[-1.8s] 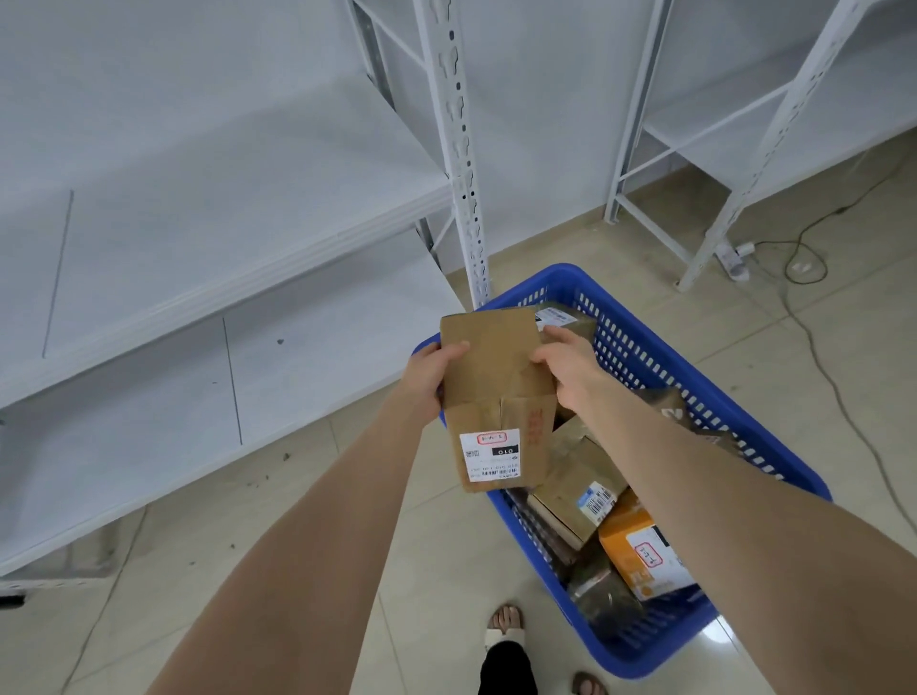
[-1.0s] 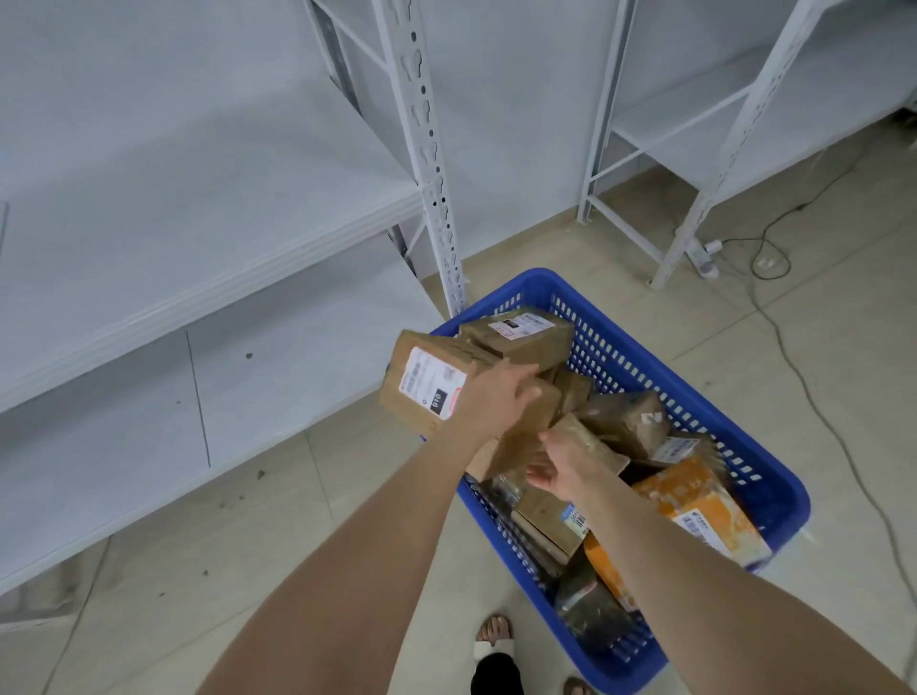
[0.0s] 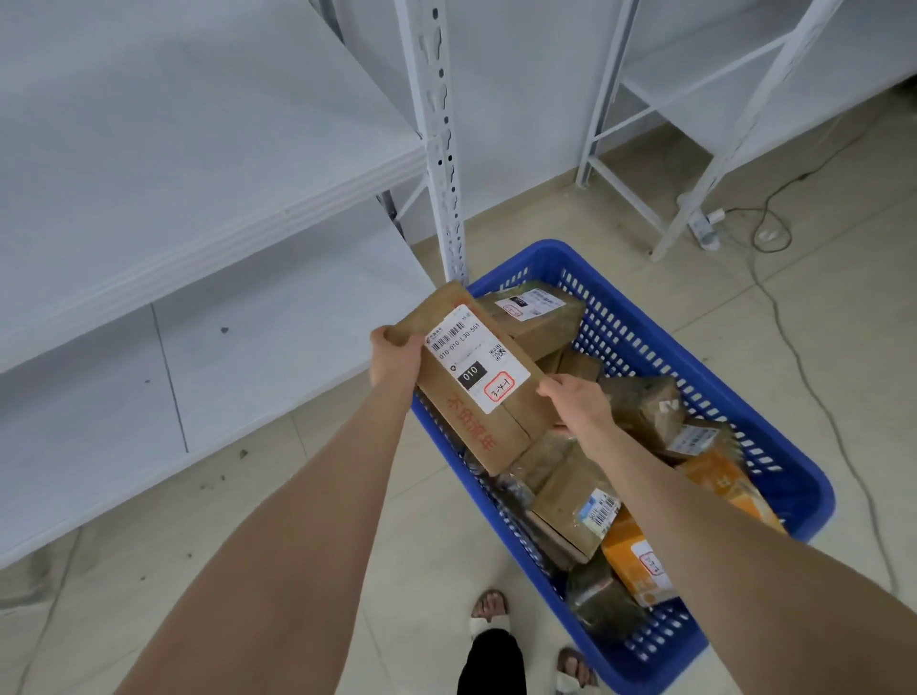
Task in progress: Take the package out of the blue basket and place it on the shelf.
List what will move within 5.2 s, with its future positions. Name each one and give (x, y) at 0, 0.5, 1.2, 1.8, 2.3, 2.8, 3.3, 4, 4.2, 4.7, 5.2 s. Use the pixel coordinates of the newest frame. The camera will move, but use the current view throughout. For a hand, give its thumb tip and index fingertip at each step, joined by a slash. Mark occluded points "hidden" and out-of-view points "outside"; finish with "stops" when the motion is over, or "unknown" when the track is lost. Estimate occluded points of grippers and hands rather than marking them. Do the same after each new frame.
brown cardboard box with red print: (473, 378) (445, 348) (300, 443) (110, 550) (15, 567) outside (15, 477) outside outside outside outside
left hand: (417, 334)/(392, 328) (394, 314)/(354, 273) (78, 635)/outside outside outside outside outside outside outside outside outside
right hand: (543, 381)/(542, 373) (508, 448)/(513, 428) (322, 689)/(356, 620) outside outside outside outside outside outside outside outside

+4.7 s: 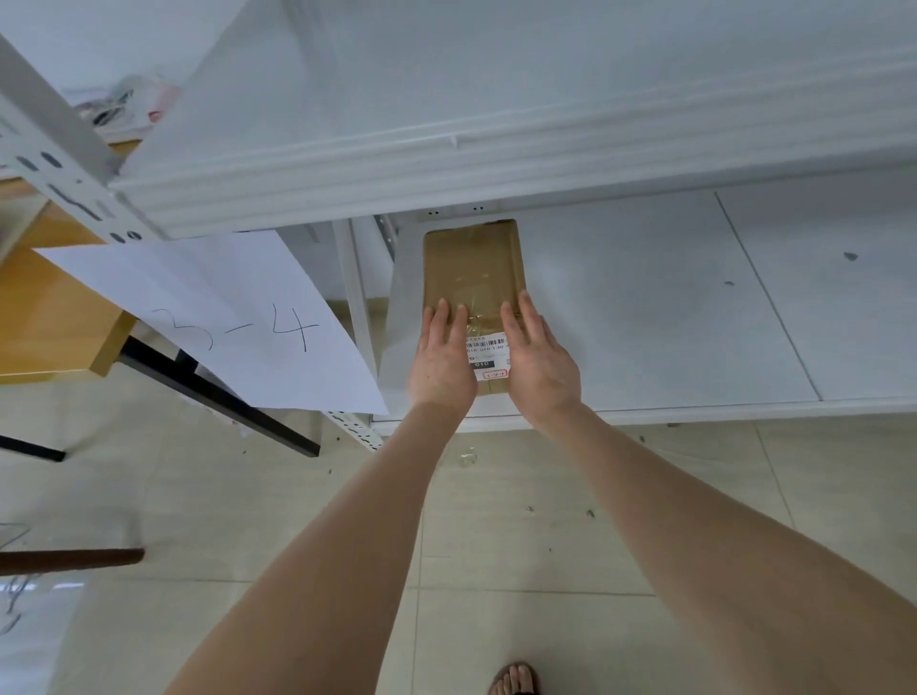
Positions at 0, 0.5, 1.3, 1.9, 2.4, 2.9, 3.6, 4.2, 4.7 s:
left hand: (453, 356)/(454, 296) (454, 344)/(454, 285) outside unknown
right hand: (520, 359)/(510, 295) (517, 352)/(508, 282) outside unknown

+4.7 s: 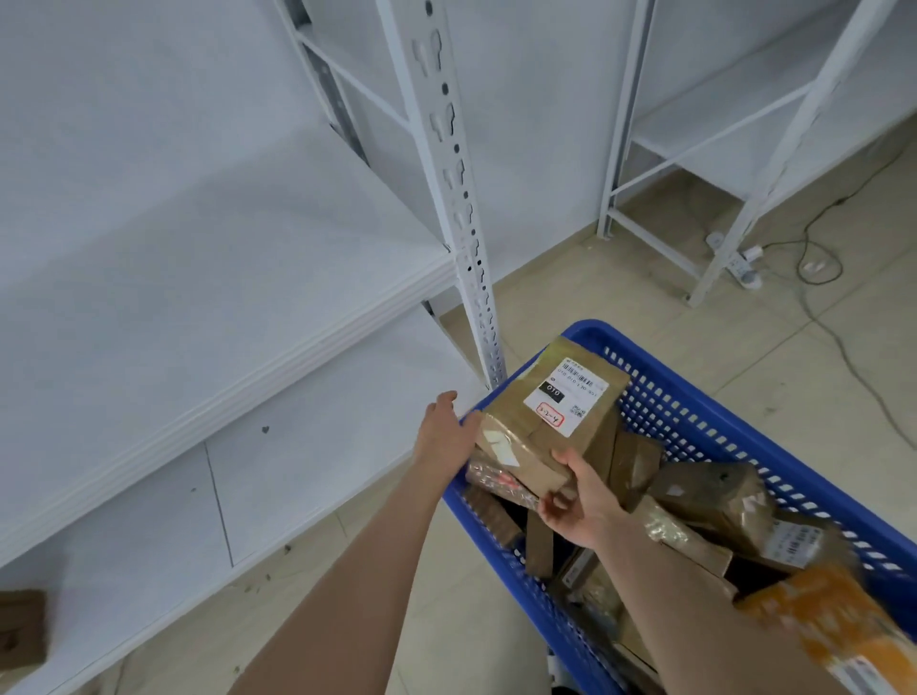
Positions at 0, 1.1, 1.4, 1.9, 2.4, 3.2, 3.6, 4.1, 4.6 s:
large taped brown cardboard box: (552, 414) outside outside hidden hidden hidden hidden hidden hidden
left hand: (476, 408)/(452, 390) outside outside unknown
right hand: (541, 456)/(542, 477) outside/(32, 644) outside unknown

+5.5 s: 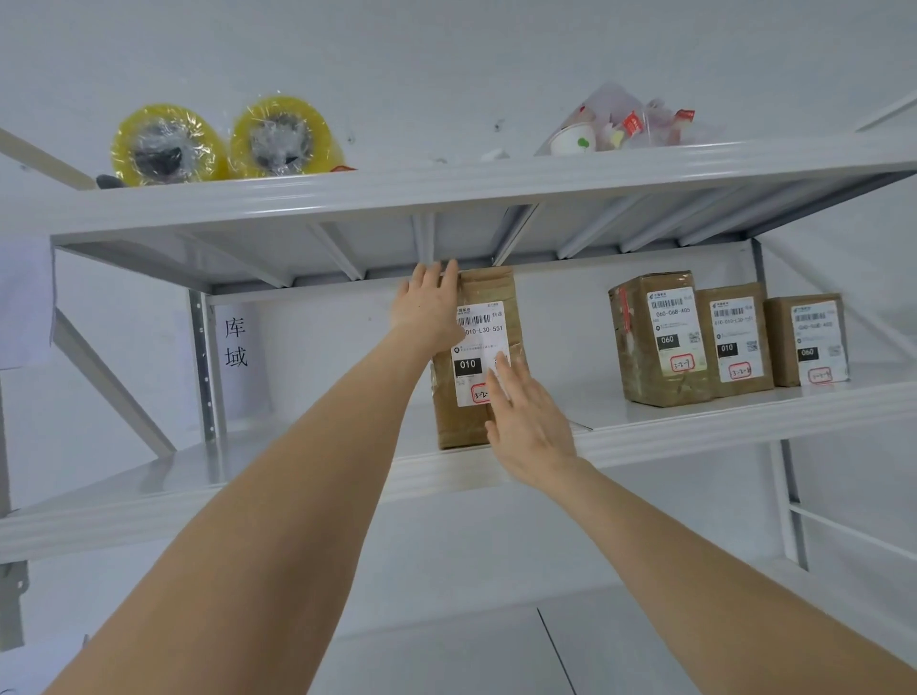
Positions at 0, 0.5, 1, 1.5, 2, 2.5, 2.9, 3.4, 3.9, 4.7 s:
large taped brown cardboard box: (477, 358) (481, 357) (479, 359) (479, 357) (470, 352) (454, 361) stops
left hand: (455, 324)/(448, 253) (458, 333)/(454, 277) (450, 336)/(451, 281) (454, 339)/(451, 283) (480, 363)/(487, 325) (874, 566)/(873, 508) outside unknown
right hand: (488, 412)/(492, 361) (478, 426)/(486, 386) (467, 414)/(475, 391) (466, 415)/(470, 396) (504, 420)/(515, 394) outside outside unknown

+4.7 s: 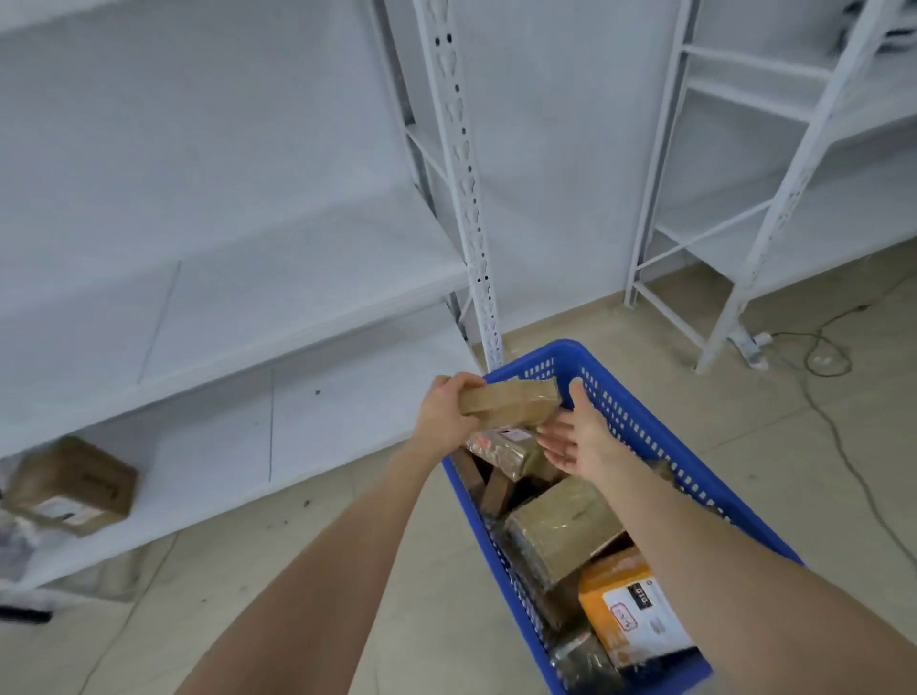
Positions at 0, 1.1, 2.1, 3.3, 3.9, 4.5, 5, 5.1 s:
small flat cardboard box with blue sticker: (510, 403) (333, 370) (148, 187) outside outside outside outside outside
left hand: (472, 421)/(483, 386) (297, 291)/(289, 281) (134, 106)/(136, 90) outside outside outside outside outside
right hand: (569, 382)/(539, 419) (374, 309)/(382, 306) (233, 215)/(258, 205) outside outside outside outside outside

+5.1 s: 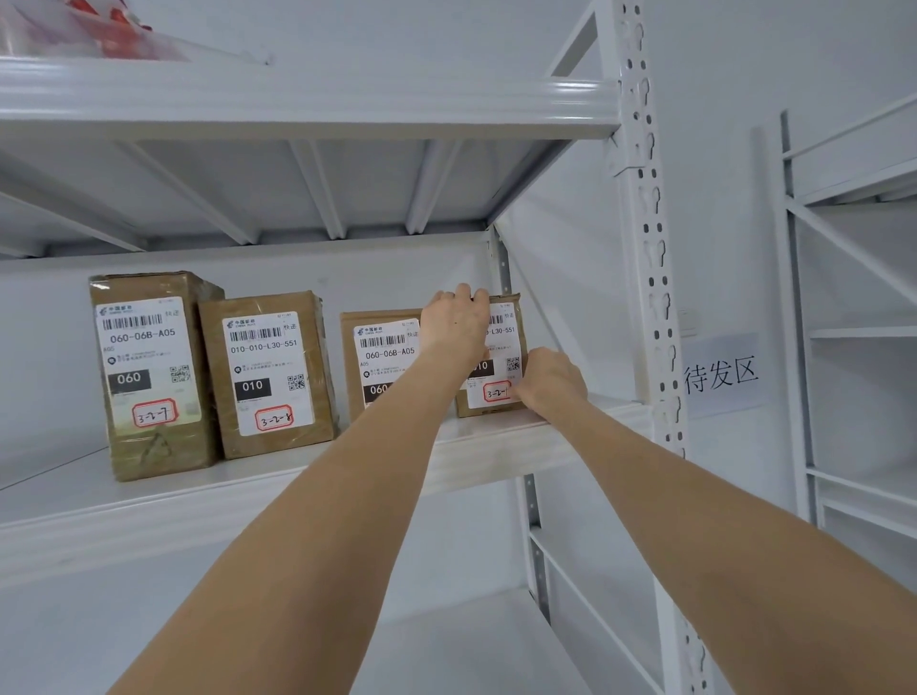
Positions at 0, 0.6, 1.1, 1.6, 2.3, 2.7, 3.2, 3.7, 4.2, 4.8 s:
left hand: (478, 338)/(476, 293) (470, 324)/(473, 288) (458, 346)/(463, 302) (507, 622)/(507, 553) unknown
right hand: (519, 380)/(525, 374) (521, 377)/(530, 368) (531, 399)/(542, 363) (586, 653)/(573, 576) unknown

